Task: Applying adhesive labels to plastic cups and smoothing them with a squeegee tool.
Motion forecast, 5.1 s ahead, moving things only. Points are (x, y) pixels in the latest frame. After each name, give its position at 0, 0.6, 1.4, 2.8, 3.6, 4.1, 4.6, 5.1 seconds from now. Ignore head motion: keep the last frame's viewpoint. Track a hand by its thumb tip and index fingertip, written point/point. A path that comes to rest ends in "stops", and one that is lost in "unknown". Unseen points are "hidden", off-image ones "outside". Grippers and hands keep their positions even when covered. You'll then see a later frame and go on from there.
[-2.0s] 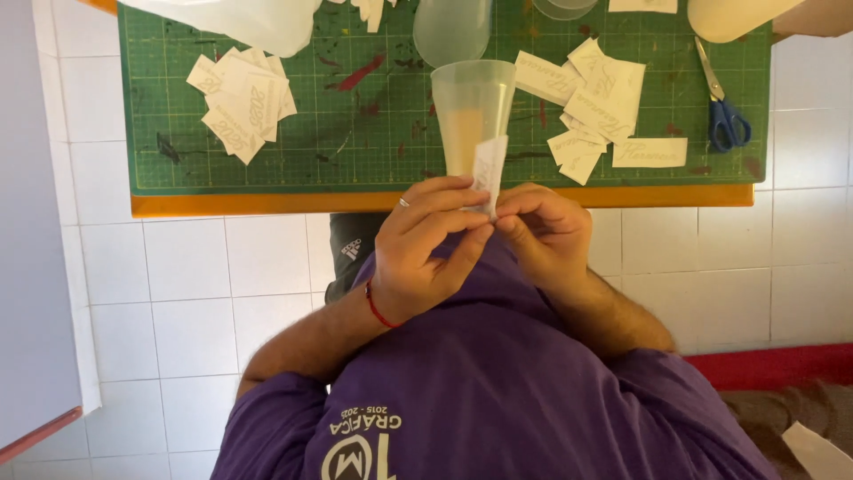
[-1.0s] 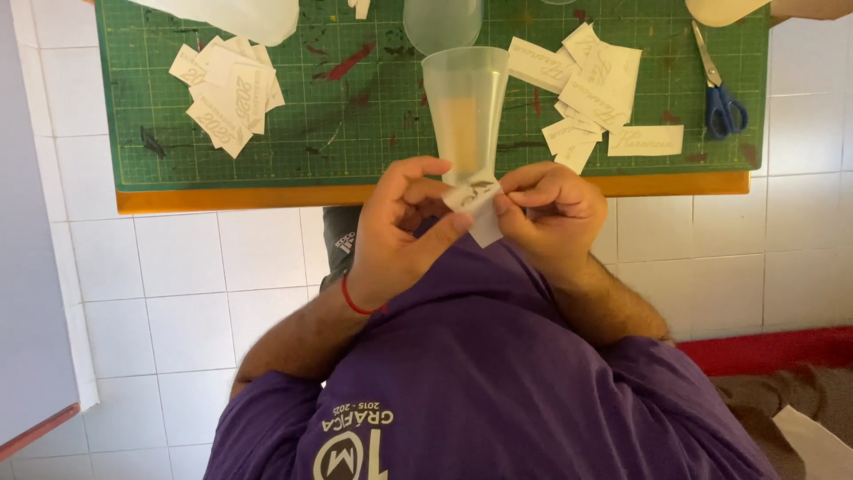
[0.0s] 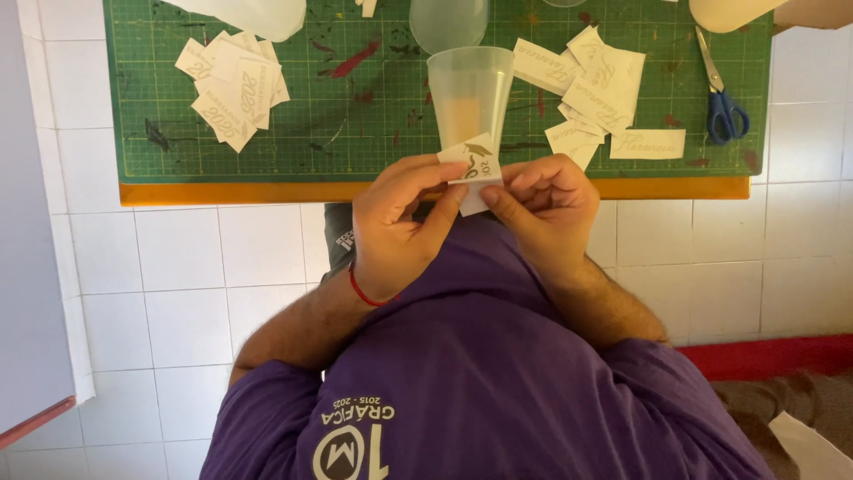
translucent plastic cup: (471, 107) (471, 107) (471, 107) (471, 107) (471, 107) (471, 107) (464, 119) (469, 133)
2025 label on transfer tape: (471, 160) (470, 153) (458, 141) (481, 188) (477, 179) (474, 179) (475, 184) (473, 215)
white backing paper: (476, 199) (478, 204) (492, 223) (614, 71) stops
left hand: (464, 185)/(461, 164) (473, 188)/(461, 142) (486, 215)/(440, 119) (453, 180)/(445, 187) (450, 174)/(445, 184) (449, 173)/(443, 183) (452, 183)/(442, 158) (479, 218)/(447, 170)
right hand: (486, 193)/(519, 185) (491, 190)/(519, 162) (497, 212)/(511, 167) (503, 190)/(518, 166) (502, 179)/(529, 148) (498, 177)/(523, 156) (496, 180)/(500, 152) (482, 222)/(498, 158)

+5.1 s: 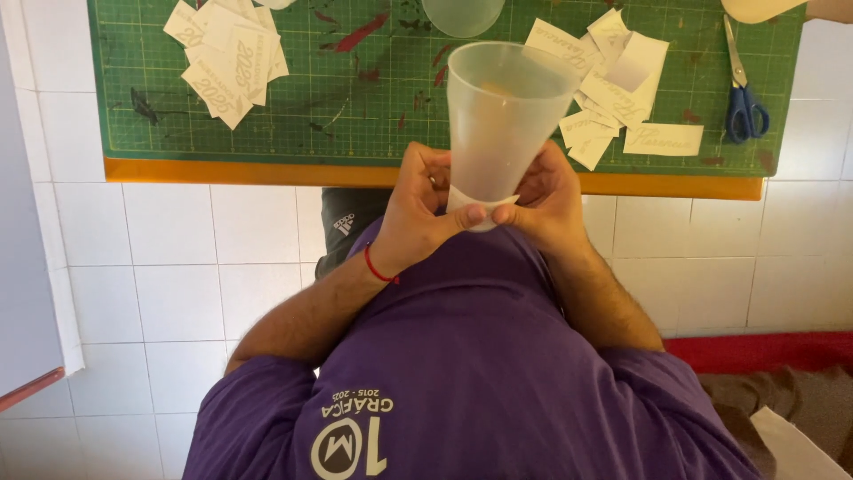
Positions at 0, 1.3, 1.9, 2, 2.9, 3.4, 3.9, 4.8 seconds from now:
translucent plastic cup: (497, 133) (447, 114) (415, 102) (410, 102) (440, 116) (447, 114) (446, 105) (472, 124)
2025 label on transfer tape: (481, 209) (438, 186) (425, 177) (423, 177) (457, 198) (463, 199) (471, 195) (472, 215)
yellow squeegee: hidden (495, 122) (476, 203) (474, 226) (503, 213) (510, 226) (526, 215) (527, 211)
left hand: (487, 214)/(456, 161) (398, 162)/(434, 112) (380, 151)/(431, 110) (375, 151)/(428, 108) (423, 177)/(412, 103) (450, 181)/(394, 106) (457, 198)/(384, 114) (453, 205)/(413, 114)
right hand: (490, 218)/(509, 151) (470, 151)/(524, 98) (465, 204)/(461, 195) (472, 221)/(463, 221) (496, 231)/(470, 217) (513, 246)/(475, 231) (514, 244)/(482, 231) (506, 198)/(508, 202)

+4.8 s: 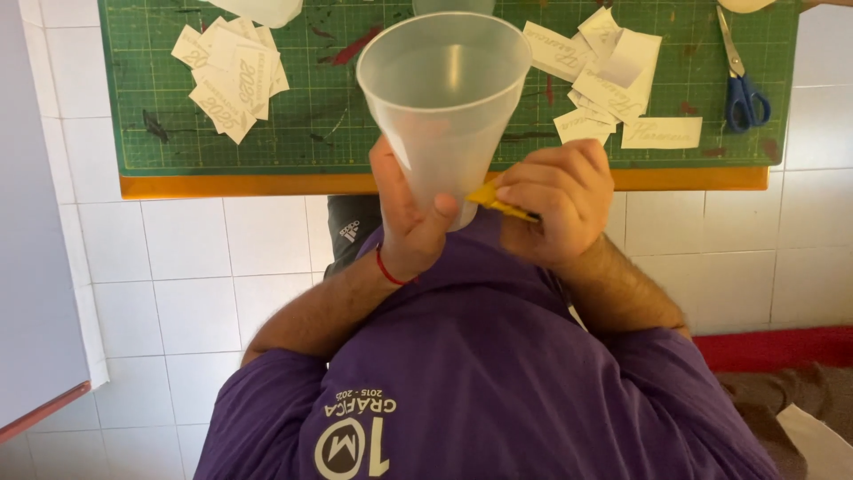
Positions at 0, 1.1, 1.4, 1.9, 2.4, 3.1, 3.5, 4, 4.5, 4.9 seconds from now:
translucent plastic cup: (444, 123) (447, 140) (447, 145) (432, 132) (423, 128) (383, 111) (368, 107) (436, 110) (466, 118) (469, 114)
2025 label on transfer tape: (465, 213) (448, 218) (449, 224) (445, 212) (446, 209) (428, 188) (417, 182) (436, 178) (470, 175) (473, 182)
yellow squeegee: (501, 203) (526, 192) (536, 184) (535, 201) (489, 205) (501, 153) (452, 163) (468, 129) stops
left hand: (445, 204)/(404, 118) (397, 154)/(469, 133) (410, 146)/(493, 153) (382, 147)/(468, 141) (377, 164)/(450, 140) (390, 187)/(375, 98) (399, 161)/(343, 94) (412, 138)/(423, 120) (461, 147)/(445, 134) (447, 150)/(458, 132)
right hand: (494, 195)/(498, 199) (490, 195)/(503, 193) (494, 188)/(511, 185) (490, 189)/(505, 191) (487, 211)/(475, 206) (507, 157)/(487, 140) (440, 194)/(442, 144) (472, 203)/(505, 79) (456, 216)/(510, 90) (492, 238)/(543, 83)

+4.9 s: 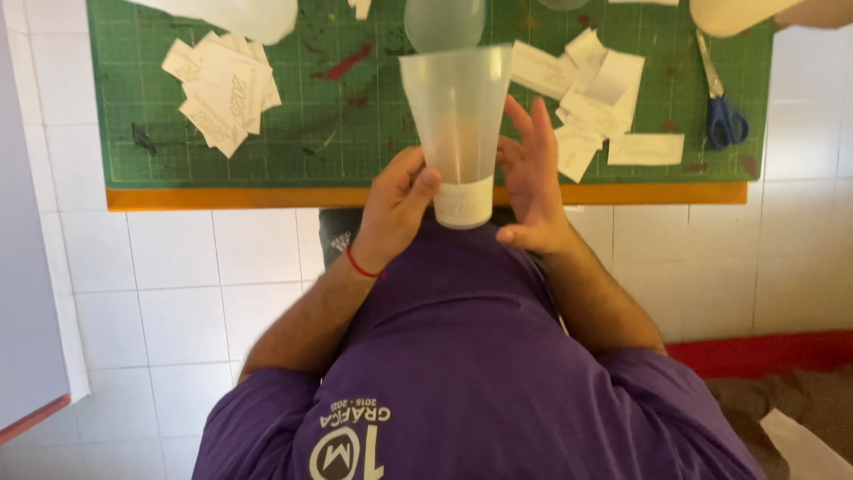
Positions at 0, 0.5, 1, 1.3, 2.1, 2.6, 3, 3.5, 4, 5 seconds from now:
translucent plastic cup: (460, 136) (534, 115) (543, 115) (547, 114) (564, 110) (574, 114) (573, 106) (602, 114) (606, 105) (623, 103)
2025 label on transfer tape: (464, 201) (509, 200) (509, 209) (512, 212) (529, 210) (538, 217) (522, 202) (538, 211) (539, 210) (537, 204)
left hand: (439, 170)/(450, 152) (483, 189)/(473, 167) (486, 187)/(478, 184) (488, 190)/(482, 182) (488, 200)/(498, 199) (498, 219)/(516, 211) (510, 233)/(487, 189) (514, 205)/(511, 193) (517, 216)/(510, 209) (514, 210)/(500, 231)
right hand: (483, 257)/(532, 108) (483, 231)/(525, 110) (483, 229)/(535, 118) (491, 234)/(543, 116) (490, 232)/(536, 127) (516, 216)/(554, 118) (544, 208)/(578, 114) (548, 221)/(586, 117) (554, 211)/(588, 119) (608, 174)/(567, 104)

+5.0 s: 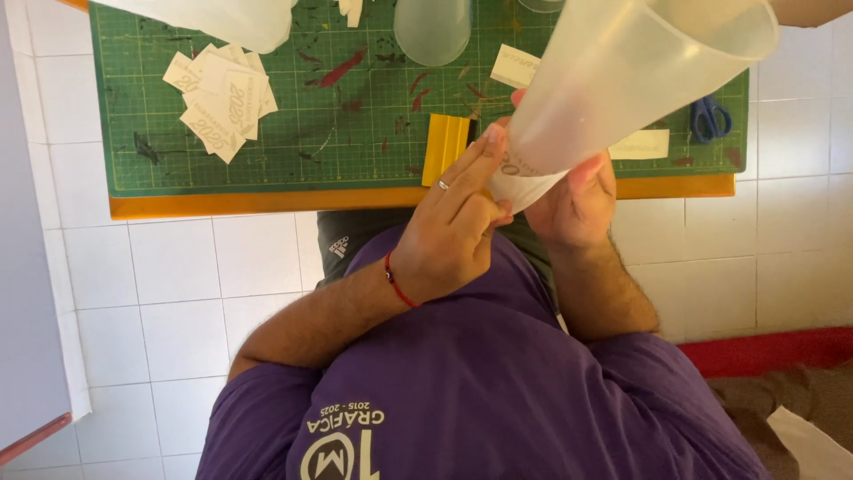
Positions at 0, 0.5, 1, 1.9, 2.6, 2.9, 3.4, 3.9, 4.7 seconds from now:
translucent plastic cup: (602, 88) (600, 85) (565, 87) (571, 111) (489, 143) (463, 129) (450, 130) (429, 126) (461, 129)
2025 label on transfer tape: (525, 189) (529, 194) (507, 210) (382, 213) hidden hidden hidden (360, 83) hidden
left hand: (503, 196)/(491, 218) (510, 207)/(477, 225) (483, 220)/(451, 236) (396, 191)/(383, 218) (446, 182)/(439, 149) (461, 209)/(432, 149) (436, 204)/(393, 142) (363, 87)/(346, 41) (441, 214)/(406, 124)
right hand: (591, 157)/(550, 93) (600, 147)/(548, 89) (578, 145)/(522, 102) (593, 158)/(537, 124) (495, 212)/(493, 154) (476, 200)/(491, 144) (479, 192)/(501, 141) (447, 206)/(453, 172) (462, 208)/(492, 150)

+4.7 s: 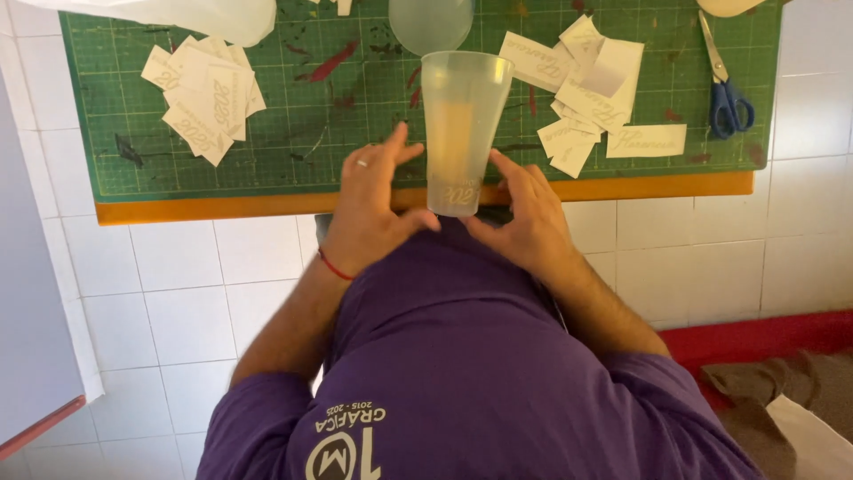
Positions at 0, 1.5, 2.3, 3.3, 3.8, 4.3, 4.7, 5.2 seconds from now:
translucent plastic cup: (461, 131) (461, 126) (480, 127) (471, 128) (458, 121) (464, 128) (457, 127) (453, 125)
white Florencia name label: (646, 140) (646, 140) (648, 151) (556, 216) (503, 254) (517, 241) (516, 235) (530, 234)
left hand: (440, 222)/(402, 124) (458, 207)/(425, 150) (462, 225)/(411, 164) (459, 203)/(465, 178) (456, 200)/(433, 163) (452, 203)/(438, 165) (453, 202)/(432, 165) (479, 256)/(444, 192)
right hand: (462, 211)/(495, 151) (479, 213)/(500, 149) (686, 155)/(699, 132) (622, 189)/(604, 166) (473, 204)/(492, 155) (507, 159)/(505, 117) (495, 150)/(495, 108) (563, 150)/(556, 124)

